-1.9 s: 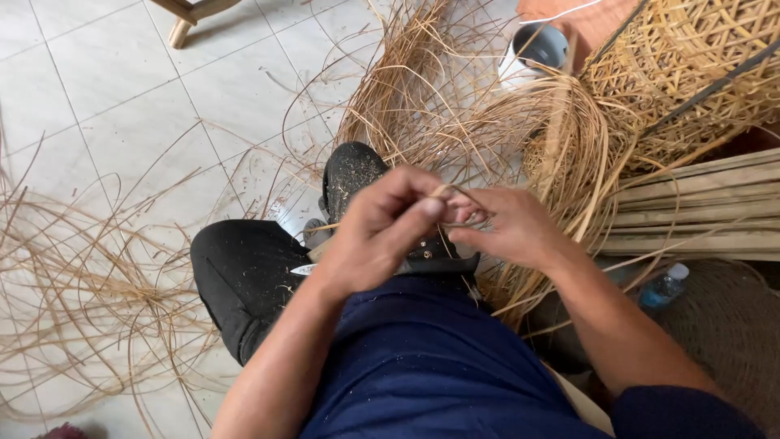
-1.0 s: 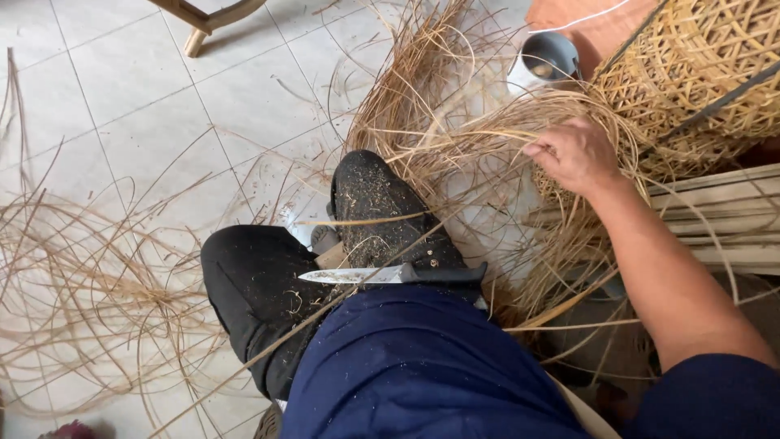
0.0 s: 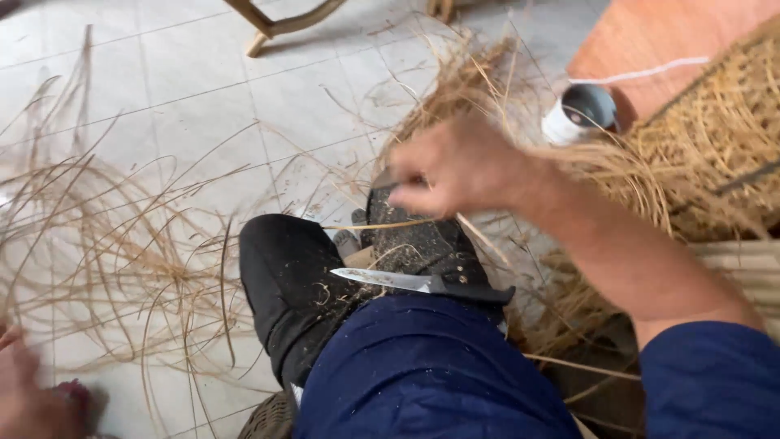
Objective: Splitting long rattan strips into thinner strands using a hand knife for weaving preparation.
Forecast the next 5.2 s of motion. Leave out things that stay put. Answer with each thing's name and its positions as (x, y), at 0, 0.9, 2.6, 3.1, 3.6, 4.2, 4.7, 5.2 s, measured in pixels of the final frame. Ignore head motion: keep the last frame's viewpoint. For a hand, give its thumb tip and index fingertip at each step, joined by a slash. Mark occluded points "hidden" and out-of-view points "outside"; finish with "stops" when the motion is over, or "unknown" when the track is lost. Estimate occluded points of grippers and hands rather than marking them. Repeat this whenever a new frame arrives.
black-handled knife: (423, 284) (423, 284) (423, 284) (423, 284) (423, 284) (423, 284) (387, 274) (402, 247)
long rattan strip: (380, 195) (271, 266) (315, 201) (289, 270) (276, 278) (326, 260) (286, 284) (255, 269)
left hand: (90, 386)/(38, 338) (83, 389)/(69, 386) (46, 398)/outside (224, 319)/(226, 305) (165, 363)/(177, 361) (279, 316)/(288, 303) (270, 309)/(269, 295) (241, 287)/(244, 274)
right hand: (398, 187)/(419, 184) (393, 206)/(371, 204) (339, 198)/(324, 209) (365, 218)/(348, 220) (395, 207)/(401, 212) (374, 211)/(385, 223) (384, 290)/(371, 260) (410, 268)/(402, 256)

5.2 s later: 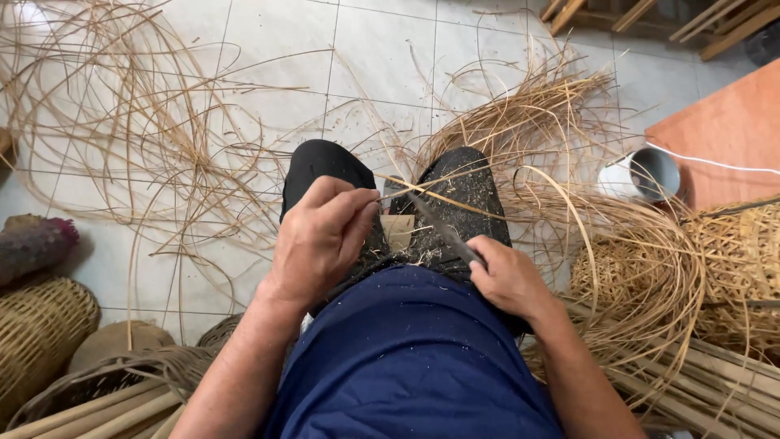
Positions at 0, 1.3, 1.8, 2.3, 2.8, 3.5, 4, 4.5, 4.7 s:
black-handled knife: (461, 246) (430, 245) (412, 238) (467, 235) (489, 213) (570, 183) (535, 214) (524, 196) (563, 183)
long rattan strip: (392, 195) (439, 232) (395, 272) hidden hidden (447, 206) (438, 205) (446, 225) (431, 220)
left hand: (373, 204)/(378, 194) (414, 247)/(418, 253) (415, 256)/(402, 277) (261, 287)/(262, 305) (262, 263)/(269, 243) (397, 228)/(402, 225) (403, 232)/(400, 241) (419, 245)/(418, 249) (382, 216)/(384, 209)
right hand: (473, 268)/(468, 255) (437, 266)/(421, 214) (426, 257)/(408, 214) (462, 260)/(462, 222) (473, 242)/(474, 195) (527, 187)/(536, 171) (538, 218)/(518, 194) (480, 220)/(483, 198) (513, 204)/(527, 153)

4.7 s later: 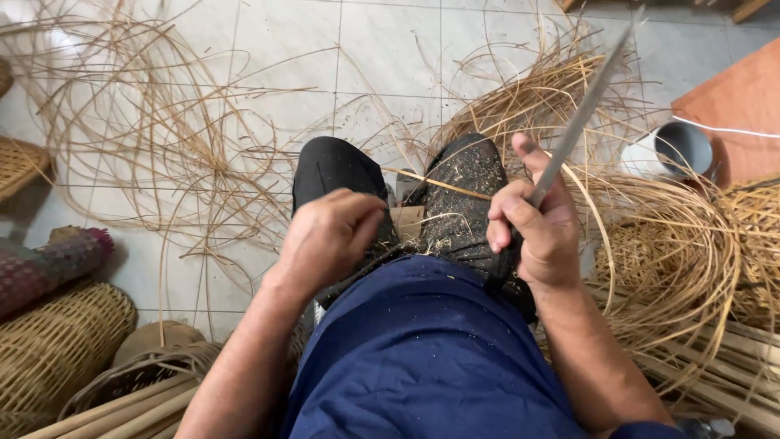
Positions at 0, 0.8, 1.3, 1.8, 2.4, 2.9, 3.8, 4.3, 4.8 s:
black-handled knife: (552, 171) (518, 109) (579, 106) (391, 196) (535, 109) (594, 85) (502, 149) (522, 137) (528, 143)
long rattan strip: (427, 216) (355, 198) (412, 166) (362, 221) (364, 207) (392, 195) (370, 236) (362, 246) (366, 224)
left hand: (379, 215)/(382, 208) (182, 259)/(195, 251) (145, 264)/(140, 253) (370, 268)/(366, 206) (184, 303)/(183, 303) (128, 290)/(123, 278) (263, 308)/(268, 290) (239, 313)/(241, 298) (229, 322)/(219, 291)
right hand: (506, 195)/(518, 143) (496, 120)/(484, 105) (570, 90)/(558, 71) (383, 242)/(367, 228) (514, 115)/(502, 107) (564, 73)/(557, 69) (466, 161)/(461, 160) (490, 140)/(485, 139) (493, 147)/(481, 132)

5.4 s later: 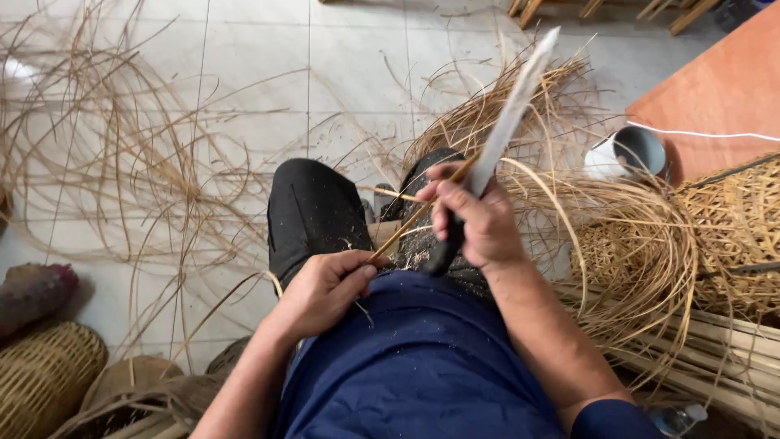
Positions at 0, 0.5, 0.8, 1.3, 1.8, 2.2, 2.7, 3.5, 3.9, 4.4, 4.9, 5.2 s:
black-handled knife: (486, 165) (469, 179) (464, 178) (409, 240) (508, 199) (413, 241) (406, 239) (498, 206) (422, 223) (400, 227) (399, 237) (395, 238)
long rattan strip: (408, 224) (404, 236) (411, 219) (410, 214) (405, 225) (401, 232) (405, 228) (400, 217) (412, 213) (420, 202) (414, 209) (413, 216)
left hand: (371, 274)/(385, 270) (388, 265)/(399, 239) (396, 247)/(407, 230) (388, 250)/(401, 238) (376, 252)/(384, 256) (384, 248)/(382, 249) (389, 245)/(384, 250) (377, 246)/(384, 256) (384, 243)/(394, 245) (404, 225)/(412, 242) (388, 248)/(401, 264) (403, 253)/(409, 264)
right hand: (441, 184)/(431, 173) (429, 199)/(423, 190) (456, 181)/(422, 173) (419, 259)/(405, 204) (499, 180)/(486, 145) (429, 248)/(409, 209) (421, 251)/(397, 211) (484, 192)/(464, 147) (431, 240)/(410, 202) (413, 260)/(392, 197) (405, 258)/(394, 198) (407, 259)/(402, 191)

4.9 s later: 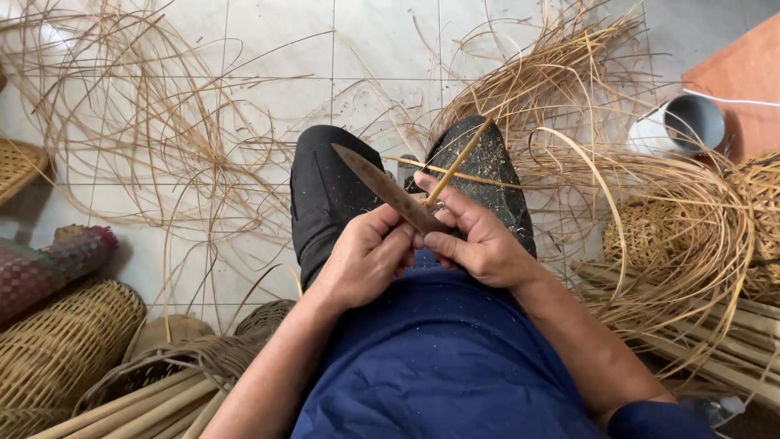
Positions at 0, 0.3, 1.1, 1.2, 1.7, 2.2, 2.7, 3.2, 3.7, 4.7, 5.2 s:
left hand: (410, 229)/(424, 246) (426, 233)/(432, 245) (422, 241)/(433, 255) (414, 236)/(424, 257) (430, 232)/(447, 231) (428, 224)/(437, 223) (432, 236)/(435, 243) (436, 237)/(445, 230) (432, 237)/(441, 240) (418, 223)/(424, 226) (422, 230)/(426, 228)
right hand: (428, 239)/(418, 178) (429, 241)/(426, 170) (427, 250)/(429, 164) (430, 248)/(431, 163) (433, 243)/(432, 166) (433, 232)/(443, 156) (430, 244)/(437, 164) (428, 248)/(430, 168) (430, 247)/(428, 168) (440, 236)/(420, 179) (428, 237)/(419, 186)

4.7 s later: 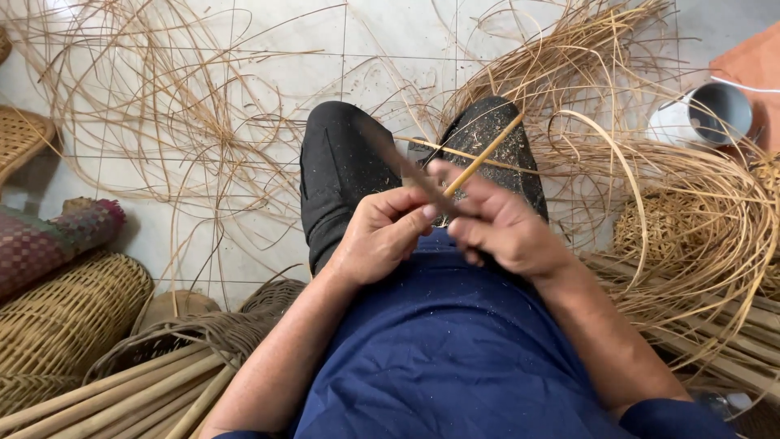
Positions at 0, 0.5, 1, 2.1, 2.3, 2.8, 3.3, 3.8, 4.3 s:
black-handled knife: (439, 199) (435, 201) (436, 210) (449, 203) (447, 201) (465, 194) (513, 201) (456, 199) (446, 199)
long rattan strip: (453, 187) (460, 189) (448, 181) (477, 174) (474, 177) (460, 194) (449, 194) (468, 175) (465, 167)
left hand: (433, 209)/(439, 213) (437, 216)/(441, 214) (427, 207)/(436, 203) (431, 215)/(437, 221) (433, 218)/(441, 218) (419, 231)/(432, 220) (415, 221)/(426, 205) (433, 213)/(442, 209) (435, 217)/(447, 208)
right hand: (455, 222)/(438, 163) (442, 224)/(435, 171) (458, 229)/(440, 171) (463, 215)/(444, 175) (461, 216)/(439, 178) (485, 198)/(462, 188) (505, 180)/(483, 145) (469, 203)/(445, 165) (455, 217)/(440, 163)

